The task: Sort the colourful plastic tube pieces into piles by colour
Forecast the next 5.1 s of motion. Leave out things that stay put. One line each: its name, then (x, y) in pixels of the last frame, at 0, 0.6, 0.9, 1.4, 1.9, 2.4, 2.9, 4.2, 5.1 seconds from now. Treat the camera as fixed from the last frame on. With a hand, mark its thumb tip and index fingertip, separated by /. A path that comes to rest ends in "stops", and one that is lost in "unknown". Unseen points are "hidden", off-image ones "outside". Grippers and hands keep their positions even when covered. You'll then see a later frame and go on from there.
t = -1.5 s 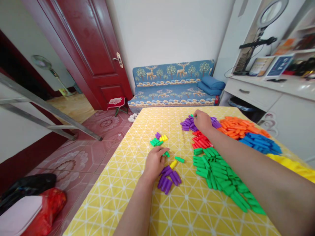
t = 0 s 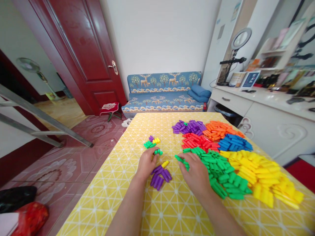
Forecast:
long green tube piece: (182, 161) (211, 156) hidden hidden hidden hidden hidden hidden hidden
green tube connector: (158, 152) (160, 154) (161, 153) (166, 155) (165, 155) (165, 155) (163, 159) hidden hidden
flat green multi-tube piece: (149, 145) (149, 145) (149, 145) (149, 145) (153, 145) (158, 147) (159, 159) (166, 163) (166, 163)
yellow multi-tube piece: (157, 140) (157, 140) (157, 140) (157, 140) (157, 140) (161, 144) (162, 146) (161, 149) (165, 152)
small purple tube piece: (151, 138) (151, 138) (151, 138) (151, 138) (151, 138) (153, 143) (154, 148) (159, 139) (159, 139)
left hand: (157, 154)/(160, 148) (158, 156)/(161, 151) (159, 156)/(162, 150) (164, 160)/(166, 151) (156, 150)/(150, 138) (161, 149)/(163, 141) (156, 152)/(157, 144) (161, 151)/(163, 146) (163, 157)/(169, 148)
right hand: (182, 161)/(178, 157) (210, 156)/(207, 152) (198, 159)/(191, 155) (168, 156)/(165, 157) (167, 157)/(165, 159) (167, 156)/(165, 158) (165, 161)/(162, 156) (169, 153)/(165, 159) (167, 154)/(167, 154)

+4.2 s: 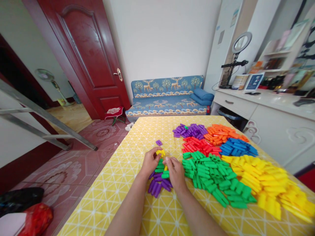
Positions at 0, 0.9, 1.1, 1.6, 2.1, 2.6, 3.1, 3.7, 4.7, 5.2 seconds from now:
flat green multi-tube piece: (160, 167) (160, 167) (160, 167) (160, 167) (160, 167) (161, 164) (159, 160) (161, 158) (162, 151) (162, 151)
yellow multi-tube piece: (160, 153) (164, 156) (168, 156) (175, 154) (269, 169) hidden hidden hidden hidden hidden
yellow tube: (166, 167) hidden hidden (167, 168) (167, 168) (167, 168) hidden hidden (156, 156) (157, 155)
purple multi-tube piece: (155, 188) (155, 188) (155, 188) (155, 188) (155, 188) (155, 188) (155, 174) (158, 176) (154, 180) (154, 180)
green double-tube piece: (166, 174) (166, 174) (166, 174) (166, 174) (166, 174) (166, 174) (166, 172) (166, 170) (168, 177) (170, 181)
left hand: (160, 155)/(163, 150) (162, 161)/(168, 152) (159, 160)/(166, 149) (159, 158)/(166, 155) (159, 158)/(165, 155) (158, 158)/(165, 155) (132, 140)/(139, 136) (153, 163)/(160, 153) (153, 156)/(155, 155) (155, 157)/(155, 155)
right hand: (168, 157)/(163, 163) (165, 158)/(166, 158) (168, 158)/(170, 154) (176, 158)/(176, 152) (261, 165)/(265, 161) (184, 188)/(179, 175) (156, 180)/(157, 164) (167, 173)/(162, 161) (165, 177)/(163, 174) (161, 173)/(159, 170)

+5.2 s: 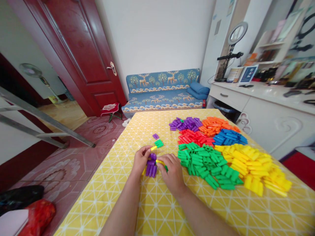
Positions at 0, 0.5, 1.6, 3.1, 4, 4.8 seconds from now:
yellow tube: (159, 162) (235, 143) hidden hidden hidden hidden
purple multi-tube piece: (151, 170) (151, 170) (151, 170) (151, 170) (161, 152) (153, 164)
left hand: (152, 150)/(152, 148) (153, 150)/(153, 148) (153, 151)/(155, 151) (149, 147)/(150, 147) (154, 154)/(155, 147) (156, 133)/(157, 133)
right hand: (157, 163)/(156, 161) (231, 140)/(231, 140) (158, 158)/(152, 152) (171, 182)/(167, 166) (159, 154)/(160, 147) (162, 150)/(160, 150)

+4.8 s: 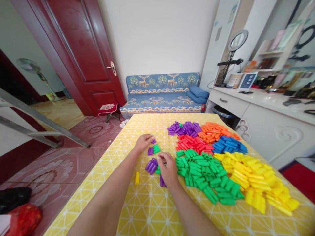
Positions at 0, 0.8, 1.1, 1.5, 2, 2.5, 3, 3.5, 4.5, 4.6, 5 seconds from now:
flat green multi-tube piece: (157, 149) (158, 157) (157, 156) (159, 154) stops
small purple tube piece: (153, 141) (149, 154) (144, 150) (147, 153) stops
left hand: (154, 138)/(154, 137) (152, 158)/(153, 151) (149, 153)/(148, 148) (150, 156)/(151, 149) (151, 155)/(152, 152) (152, 156)/(152, 156) stops
right hand: (159, 157)/(157, 156) (160, 161)/(158, 153) (158, 164)/(154, 162) (156, 167)/(151, 160) (155, 164)/(151, 160) (158, 160)/(155, 159) (156, 166)/(152, 162) (153, 168)/(153, 166) (188, 124)/(188, 122) (187, 124)/(187, 123) (183, 127)/(178, 126)

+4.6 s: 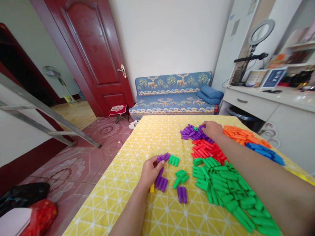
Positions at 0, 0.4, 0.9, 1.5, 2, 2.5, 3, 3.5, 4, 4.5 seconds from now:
short green tube: (195, 128) (195, 129) (207, 138) (239, 170) hidden hidden hidden hidden hidden hidden
small purple tube piece: (160, 158) (161, 158) (160, 158) (160, 158) (162, 161) (166, 164) (170, 170) (178, 164) (218, 128) hidden
purple double-tube piece: (182, 195) (182, 195) (182, 195) (182, 195) (182, 195) (175, 201) stops
green double-tube piece: (182, 176) (182, 176) (182, 176) (182, 176) (182, 176) (166, 188) (169, 189) stops
left hand: (164, 161)/(164, 161) (164, 161)/(164, 162) (164, 161)/(164, 162) (165, 162)/(163, 163) (163, 159)/(162, 168) (167, 165)/(168, 166) (171, 174)/(167, 174) (167, 164)/(168, 154) (167, 165)/(169, 156) (167, 165)/(170, 157)
right hand: (203, 128)/(203, 126) (198, 131)/(193, 129) (213, 137)/(208, 135) (240, 174)/(233, 168) (191, 186)/(185, 177) (169, 175)/(168, 172) (170, 177)/(171, 168) (177, 170)/(178, 160) (217, 130)/(220, 128) (213, 129)/(211, 129)

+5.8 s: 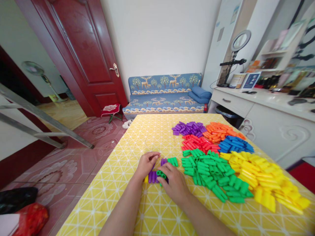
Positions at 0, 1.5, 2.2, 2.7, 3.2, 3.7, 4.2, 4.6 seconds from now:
purple multi-tube piece: (153, 177) (153, 175) (164, 161) (164, 163) (157, 154) (159, 155) stops
left hand: (159, 157)/(161, 154) (154, 150)/(158, 152) (156, 152)/(159, 151) (164, 164)/(164, 157) (158, 155)/(155, 151) (159, 155)/(156, 151) (158, 155)/(156, 151) (159, 155)/(158, 153)
right hand: (160, 178)/(157, 171) (155, 194)/(151, 175) (160, 164)/(160, 153) (161, 166)/(160, 151) (164, 160)/(162, 154) (165, 160)/(164, 154) (166, 160)/(163, 153) (163, 161)/(164, 150)

